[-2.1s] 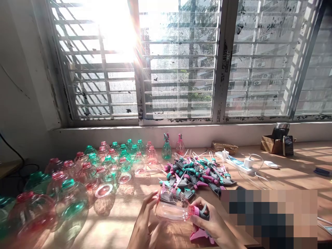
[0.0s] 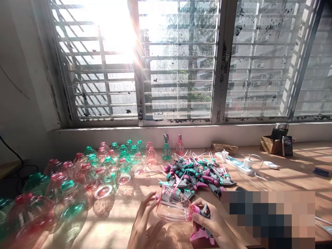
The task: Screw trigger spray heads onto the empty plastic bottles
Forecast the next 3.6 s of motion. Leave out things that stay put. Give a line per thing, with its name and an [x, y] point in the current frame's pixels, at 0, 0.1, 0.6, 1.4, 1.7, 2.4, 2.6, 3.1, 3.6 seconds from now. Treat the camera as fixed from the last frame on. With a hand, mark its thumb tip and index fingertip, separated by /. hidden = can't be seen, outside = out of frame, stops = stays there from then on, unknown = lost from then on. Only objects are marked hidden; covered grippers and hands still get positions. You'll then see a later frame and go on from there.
clear pink plastic bottle: [174, 206] [173, 207] [174, 207] [173, 206] [172, 205] [171, 217] [171, 217] [178, 195] [180, 146]
pink and grey spray head: [201, 219] [201, 219] [201, 221] [200, 218] [201, 211] [201, 214] [201, 213] [205, 179] [184, 134]
left hand: [161, 219]/[161, 203] [160, 219]/[160, 203] [162, 219]/[162, 204] [157, 215]/[160, 202] [161, 220]/[158, 199] [164, 239]/[159, 200] [165, 238]/[158, 200] [162, 226]/[154, 192] [161, 221]/[158, 193]
right hand: [191, 214]/[192, 212] [189, 217]/[192, 213] [193, 209]/[193, 219] [189, 216]/[191, 216] [190, 218]/[191, 211] [191, 220]/[190, 215] [191, 219]/[190, 214] [205, 179]/[204, 173] [184, 134]/[185, 133]

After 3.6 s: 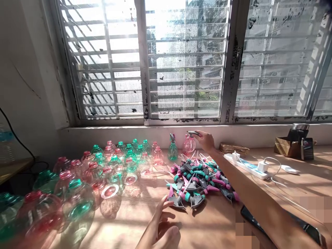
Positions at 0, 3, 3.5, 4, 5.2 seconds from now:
clear green plastic bottle: [79, 203] [169, 206] [169, 207] [170, 209] [162, 203]
teal and grey spray head: [194, 201] [194, 201] [194, 201] [194, 201] [225, 207]
left hand: [171, 227]/[167, 195] [175, 209]/[166, 187] [177, 213]/[167, 189] [180, 226]/[165, 190] [164, 210]/[156, 187]

